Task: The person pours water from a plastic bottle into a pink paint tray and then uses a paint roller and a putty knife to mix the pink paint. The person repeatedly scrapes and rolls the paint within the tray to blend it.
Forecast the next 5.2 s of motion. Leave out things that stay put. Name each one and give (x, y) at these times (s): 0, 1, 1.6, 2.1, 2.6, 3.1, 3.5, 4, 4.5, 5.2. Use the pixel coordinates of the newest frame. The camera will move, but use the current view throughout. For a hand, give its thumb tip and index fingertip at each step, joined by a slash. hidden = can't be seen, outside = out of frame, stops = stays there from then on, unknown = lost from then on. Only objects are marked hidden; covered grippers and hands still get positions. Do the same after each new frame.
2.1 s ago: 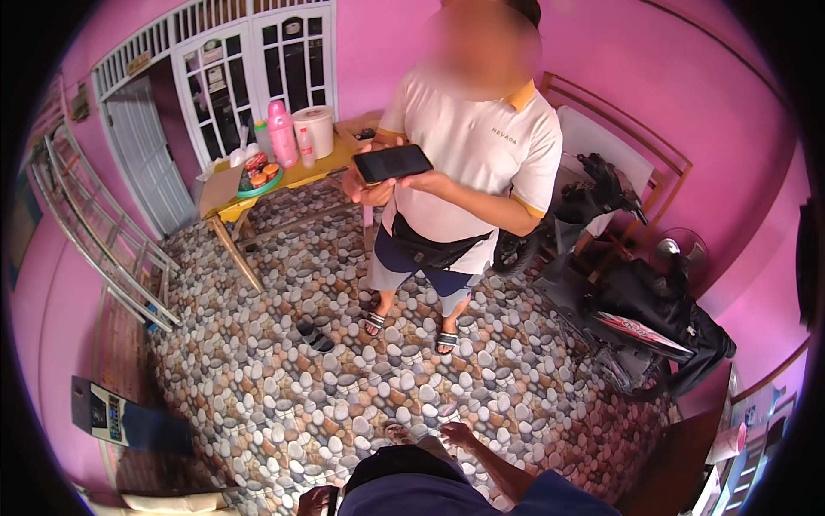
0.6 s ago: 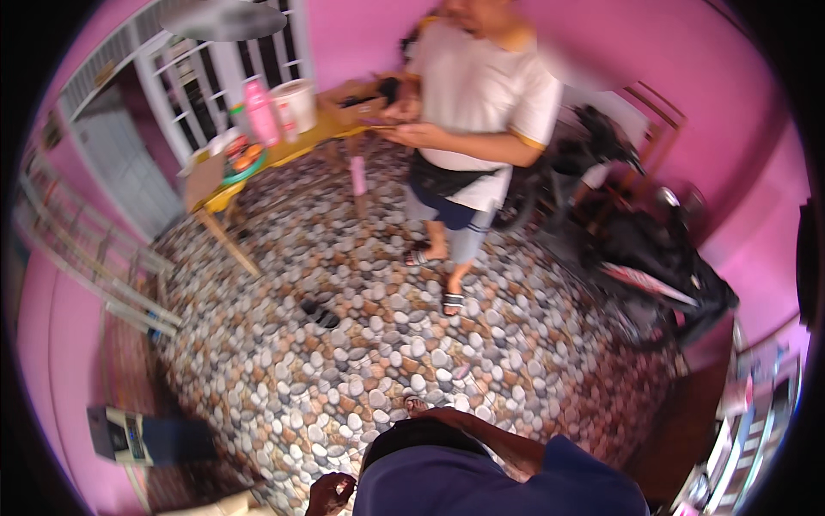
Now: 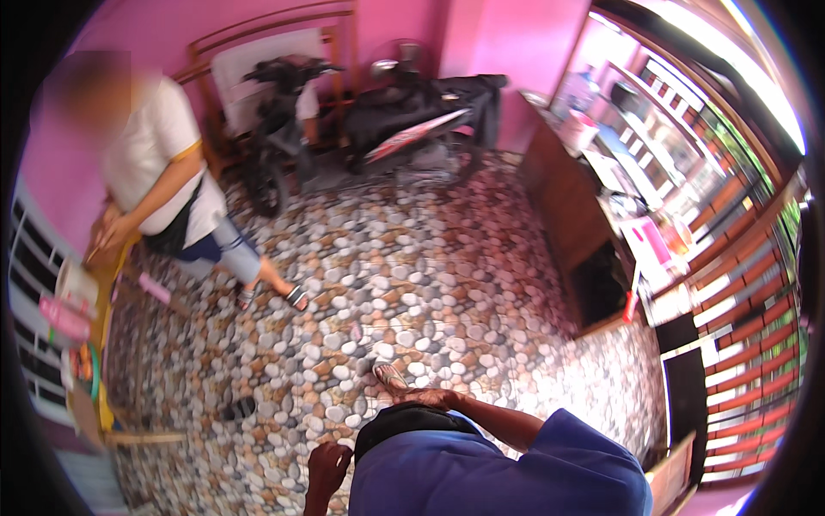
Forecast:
clear plastic water bottle with blue cap: hidden (672, 229) (672, 229) (672, 229) (672, 229) (672, 229) (672, 229) (672, 229) (673, 229) (689, 218)
left hand: (351, 455)/(348, 453) (482, 338)/(474, 332) (520, 286)/(519, 294) (543, 239)/(540, 246) (559, 189)/(554, 189) (584, 190)/(580, 191) (585, 188)/(581, 190) (546, 199)/(543, 200) (616, 232)/(615, 232) (613, 228)/(617, 227)
right hand: (400, 407)/(392, 408) (490, 338)/(484, 342) (532, 282)/(528, 287) (556, 241)/(553, 250) (583, 210)/(579, 217) (597, 229)/(594, 234) (639, 232)/(639, 242) (662, 233)/(671, 247) (665, 230)/(672, 239) (680, 221)/(690, 228)

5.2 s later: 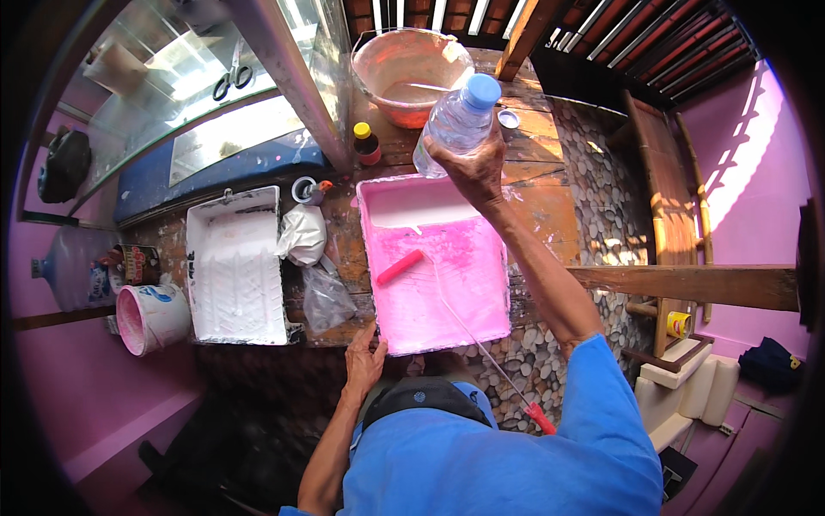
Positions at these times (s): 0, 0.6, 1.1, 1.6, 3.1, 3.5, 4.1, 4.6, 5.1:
clear plastic water bottle with blue cap: (455, 126) (451, 357) (414, 388) (341, 356) (327, 239) stops
thin paint-covered stirring stick: (438, 88) (438, 88) (438, 88) (438, 88) (498, 127) (529, 190) (463, 300) (455, 298) (495, 303)
left hand: (385, 342)/(378, 320) (413, 383)/(406, 333) (423, 415)/(406, 362) (346, 352)/(323, 325) (339, 230)/(310, 218) (316, 255)/(275, 238) (349, 352)/(344, 343) (352, 359)/(348, 350) (354, 357)/(350, 348)
right hand: (427, 141)/(461, 105) (440, 372)/(454, 330) (407, 394)/(420, 348) (367, 377)/(351, 298) (523, 150)/(519, 143) (560, 222)/(554, 211) (469, 315)/(467, 304) (460, 311)/(460, 299) (499, 323)/(500, 311)

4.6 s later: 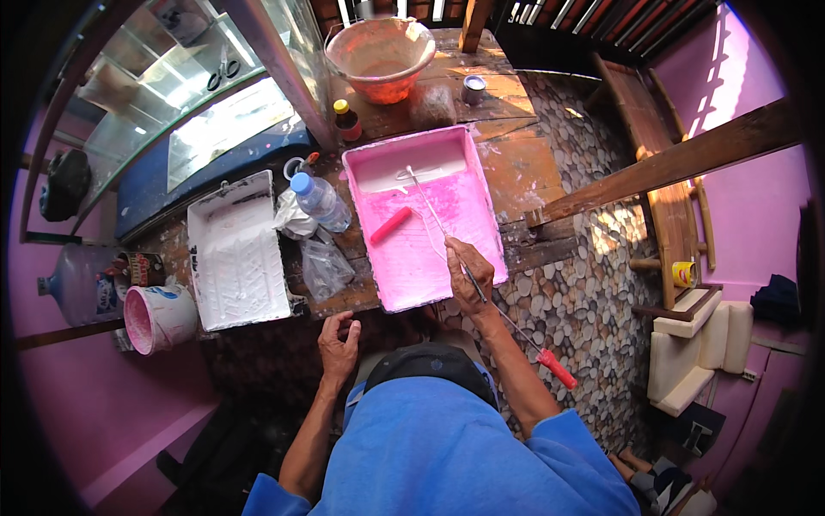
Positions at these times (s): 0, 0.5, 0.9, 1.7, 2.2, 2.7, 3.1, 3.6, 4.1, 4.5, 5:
clear plastic water bottle with blue cap: (322, 203) (322, 203) (322, 203) (322, 203) (322, 203) (322, 203) (322, 203) (317, 200) (320, 202) (408, 215) (476, 211)
thin paint-covered stirring stick: (443, 232) (482, 229) (482, 244) (485, 246) (493, 245) (435, 75) (417, 64) stops
left hand: (356, 323)/(352, 315) (357, 320)/(353, 313) (362, 316)/(357, 306) (362, 314)/(358, 304) (363, 313)/(358, 304) (325, 253)/(312, 243) (313, 194)/(301, 170) (309, 198)/(298, 183) (311, 192)/(299, 163) (357, 187)/(337, 184) (332, 333)/(321, 323)
right hand: (452, 252)/(451, 240) (492, 257)/(491, 245) (495, 271)/(493, 259) (497, 275)/(495, 264) (504, 281)/(504, 270) (444, 83)/(441, 77) (353, 200)/(352, 159) (312, 226)/(320, 191) (319, 231)/(325, 187) (398, 237)/(407, 199) (464, 222)/(477, 193)

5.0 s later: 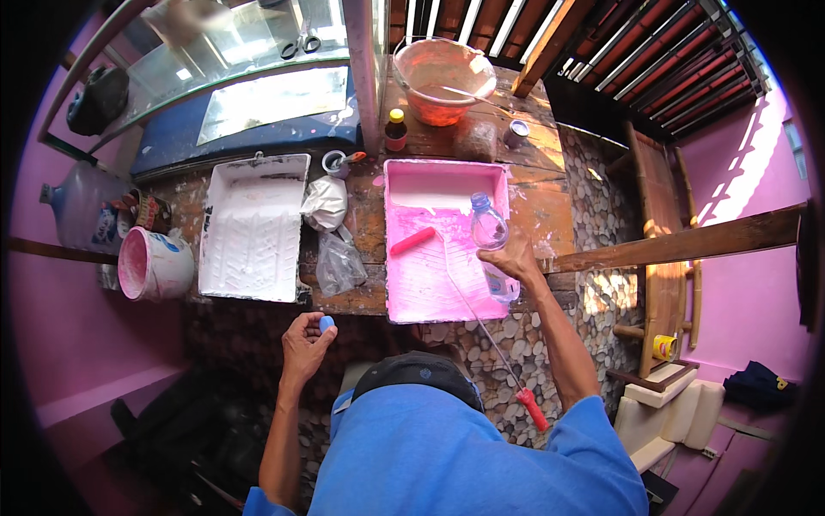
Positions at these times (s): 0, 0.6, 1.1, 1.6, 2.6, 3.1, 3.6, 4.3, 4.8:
clear plastic water bottle with blue cap: (495, 248) (495, 250) (497, 245) (495, 242) (422, 259) (344, 288) (324, 326) (315, 333) (252, 303)
left hand: (333, 329)/(324, 317) (334, 339)/(325, 330) (338, 329)/(332, 327) (345, 332)/(339, 327) (401, 251)/(395, 237) (336, 273)/(308, 284) (310, 334)/(296, 306) (295, 342)/(279, 321) (247, 294)/(228, 287)
right hand: (481, 254)/(498, 231) (485, 250)/(497, 239) (485, 246)/(497, 239) (484, 243)/(501, 239) (422, 281)/(429, 245) (366, 303)/(368, 262) (356, 341)/(341, 300) (340, 346)/(326, 303) (316, 333)/(314, 270)

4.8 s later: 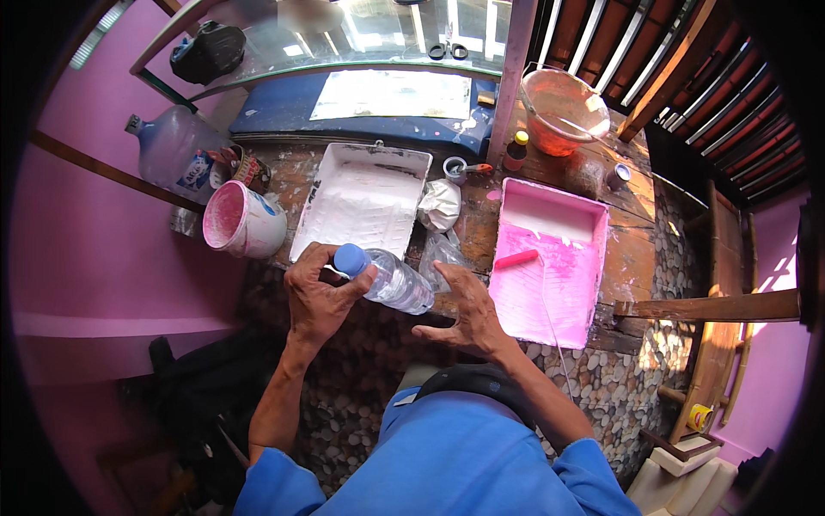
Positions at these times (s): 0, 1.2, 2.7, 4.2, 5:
clear plastic water bottle with blue cap: (387, 279) (276, 188) stops
paint roller with long rod and red handle: (553, 333) (558, 342) (561, 352) (601, 352) (598, 328)
pink paint tray: (548, 262) (548, 262) (551, 266) (574, 276) (574, 276)
left hand: (373, 270)/(351, 259) (263, 166)/(245, 174) (493, 271)/(479, 265) (499, 288)/(501, 290) (488, 298)/(489, 299)
right hand: (419, 324)/(437, 264) (567, 376)/(581, 369) (577, 411)/(579, 406) (623, 405)/(625, 399) (640, 354)/(642, 351)

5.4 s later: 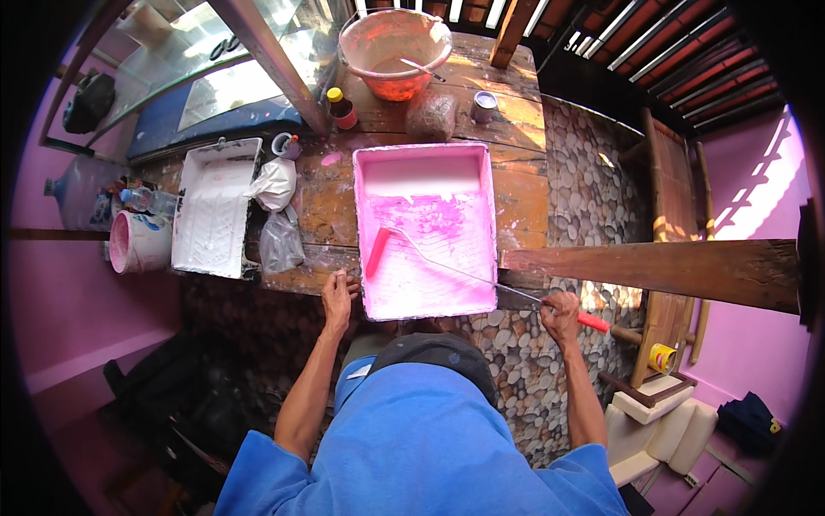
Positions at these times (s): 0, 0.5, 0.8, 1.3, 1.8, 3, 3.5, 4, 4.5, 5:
thin paint-covered stirring stick: (421, 70) (421, 70) (421, 70) (422, 64) (452, 153) (412, 243) (436, 246) (428, 243) (402, 242) (393, 239)
left hand: (341, 271)/(348, 270) (338, 272)/(348, 276) (327, 315)/(334, 320) (311, 359)/(316, 361) (313, 270)/(343, 270) (343, 296)/(346, 296) (323, 315)/(326, 315) (305, 336)/(305, 344) (316, 341)/(316, 341) (315, 342)/(315, 344)
right hand: (545, 306)/(545, 300) (514, 313)/(531, 297) (423, 149)/(433, 139) (431, 63)/(435, 61) (474, 206)/(474, 191) (428, 291)/(428, 280) (440, 294)/(442, 281) (438, 293)/(439, 279) (416, 291)/(416, 278) (409, 288)/(408, 276)

